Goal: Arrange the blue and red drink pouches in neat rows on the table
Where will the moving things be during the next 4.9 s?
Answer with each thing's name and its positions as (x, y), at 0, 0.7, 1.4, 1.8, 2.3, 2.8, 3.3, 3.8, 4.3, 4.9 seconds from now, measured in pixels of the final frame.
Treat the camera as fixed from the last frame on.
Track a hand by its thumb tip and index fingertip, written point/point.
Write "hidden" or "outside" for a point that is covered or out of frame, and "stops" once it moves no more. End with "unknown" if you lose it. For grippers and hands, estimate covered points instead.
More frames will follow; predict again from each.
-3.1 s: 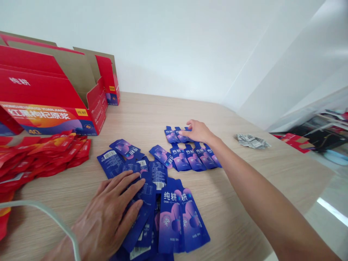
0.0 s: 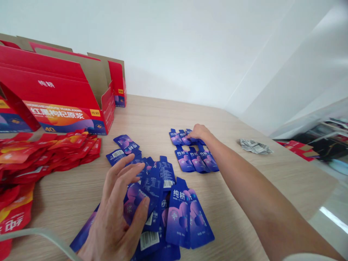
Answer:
blue drink pouch: (126, 143) (119, 144) (109, 144) (101, 144) (77, 190) (117, 175) (182, 132) (178, 135) stops
blue drink pouch: (135, 203) (135, 203) (135, 203) (135, 203) (135, 203) (135, 203) (135, 203) (135, 203) (135, 203) (121, 200)
left hand: (142, 196)/(143, 168) (142, 200)/(151, 172) (136, 184)/(136, 165) (94, 156)/(111, 156) (86, 160)/(112, 159) (109, 166)/(136, 160) (130, 186)/(133, 155) (128, 187)/(129, 156) (128, 178)/(119, 158) (118, 173)/(102, 158)
right hand: (186, 138)/(193, 133) (119, 147)/(126, 135) (121, 147)/(120, 145) (123, 141)/(109, 140) (100, 186)/(110, 172) (124, 181)/(130, 168) (178, 135)/(182, 130) (176, 138)/(179, 132) (149, 217)/(145, 171) (129, 209)/(132, 188)

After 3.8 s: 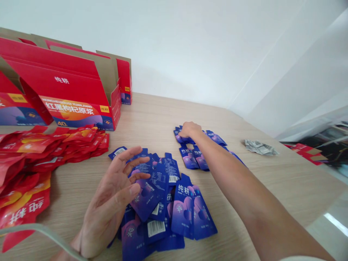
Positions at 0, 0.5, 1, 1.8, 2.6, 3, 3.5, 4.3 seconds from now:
blue drink pouch: (145, 197) (145, 197) (132, 189) (239, 157) (241, 161) stops
blue drink pouch: (183, 209) (183, 209) (183, 209) (183, 209) (183, 209) (183, 209) (182, 212) (165, 200)
blue drink pouch: (202, 213) (202, 213) (202, 213) (202, 213) (202, 213) (202, 213) (193, 202) hidden
left hand: (140, 177)/(139, 150) (139, 169)/(130, 151) (130, 164)/(115, 151) (138, 163)/(121, 148) (137, 163)/(124, 150) (141, 166)/(125, 150) (139, 169)/(127, 153) (146, 165)/(163, 159)
right hand: (181, 136)/(184, 130) (156, 208)/(152, 166) (137, 199)/(140, 181) (236, 157)/(243, 159) (247, 154)/(245, 159) (212, 160)/(213, 161) (178, 245)/(176, 188) (160, 230)/(166, 191)

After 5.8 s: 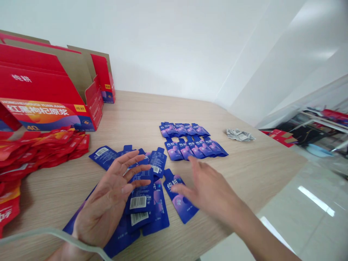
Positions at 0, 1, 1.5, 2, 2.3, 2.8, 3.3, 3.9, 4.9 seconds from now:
blue drink pouch: (181, 196) (196, 147) (190, 147) stops
blue drink pouch: (157, 162) (157, 162) (157, 162) (152, 166) (151, 168) (144, 167) (135, 179) (179, 146) (178, 149)
blue drink pouch: (141, 191) (141, 191) (141, 191) (141, 191) (141, 191) (141, 191) (141, 191) (141, 191) (130, 192)
left hand: (132, 179)/(136, 153) (132, 181)/(134, 153) (131, 183)/(135, 154) (126, 178)/(124, 153) (129, 173)/(122, 153) (136, 167)/(113, 153) (139, 170)/(134, 173) (141, 175)/(137, 162) (120, 167)/(106, 154)
right hand: (173, 183)/(184, 161) (194, 149)/(201, 142) (187, 148)/(194, 143) (149, 180)/(147, 162) (159, 168)/(149, 158) (164, 155)/(153, 155) (133, 192)/(139, 177) (178, 144)/(183, 143) (122, 205)/(137, 175)

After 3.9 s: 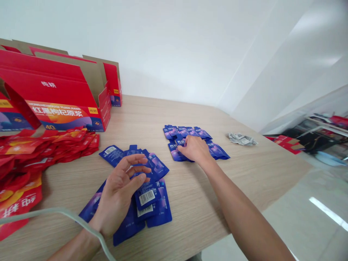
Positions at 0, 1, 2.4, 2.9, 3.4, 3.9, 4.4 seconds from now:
blue drink pouch: (146, 189) (136, 186) (189, 184) (238, 173) (245, 175) stops
left hand: (148, 170)/(144, 159) (130, 162)/(117, 150) (165, 178)/(158, 174) (155, 171)/(149, 165) (151, 169)/(147, 165) (135, 163)/(134, 159) (134, 163)/(131, 158)
right hand: (181, 145)/(186, 144) (129, 198)/(143, 172) (180, 192)/(183, 180) (232, 176)/(235, 174) (196, 182)/(201, 166) (139, 172)/(149, 159) (154, 175)/(155, 161)

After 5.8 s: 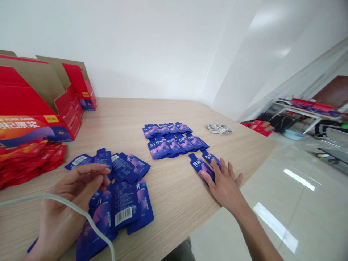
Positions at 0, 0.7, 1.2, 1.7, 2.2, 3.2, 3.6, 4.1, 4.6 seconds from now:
blue drink pouch: (142, 206) (142, 206) (142, 206) (142, 206) (142, 206) (189, 170) (189, 173) (189, 169) (188, 168)
left hand: (109, 177)/(105, 171) (108, 177)/(106, 171) (108, 177)/(106, 171) (107, 177)/(105, 172) (107, 175)/(106, 170) (134, 207)/(142, 192) stops
right hand: (204, 170)/(210, 161) (202, 173)/(203, 170) (200, 170)/(202, 167) (200, 169)/(201, 166) (167, 195)/(169, 175) (204, 187)/(189, 173) (187, 187)/(183, 177) (186, 180)/(180, 170) (186, 178)/(180, 168)

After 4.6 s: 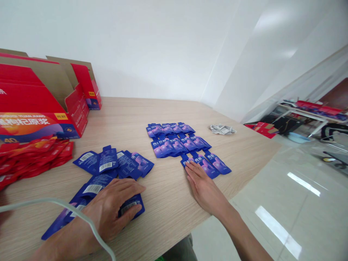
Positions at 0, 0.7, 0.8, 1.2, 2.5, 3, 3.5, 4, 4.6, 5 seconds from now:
blue drink pouch: (130, 204) (129, 202) (130, 197) (178, 190) (178, 174) stops
blue drink pouch: (108, 159) (108, 159) (108, 159) (108, 159) (108, 159) (111, 155) (112, 148) (162, 191) (163, 185) (168, 176)
left hand: (137, 201)/(145, 189) (125, 181)/(127, 179) (125, 182)/(128, 178) (129, 183)/(132, 180) (129, 188)/(136, 182) (116, 165)/(125, 156) (108, 145)/(109, 150) (152, 188)/(152, 184) (166, 211)/(172, 181) (177, 195)/(187, 179)
right hand: (188, 176)/(183, 167) (121, 227)/(123, 189) (132, 212)/(126, 191) (182, 192)/(177, 178) (175, 177)/(173, 171) (174, 178)/(175, 169) (174, 181)/(174, 172) (197, 183)/(199, 168) (208, 177)/(207, 163) (206, 178)/(203, 164)

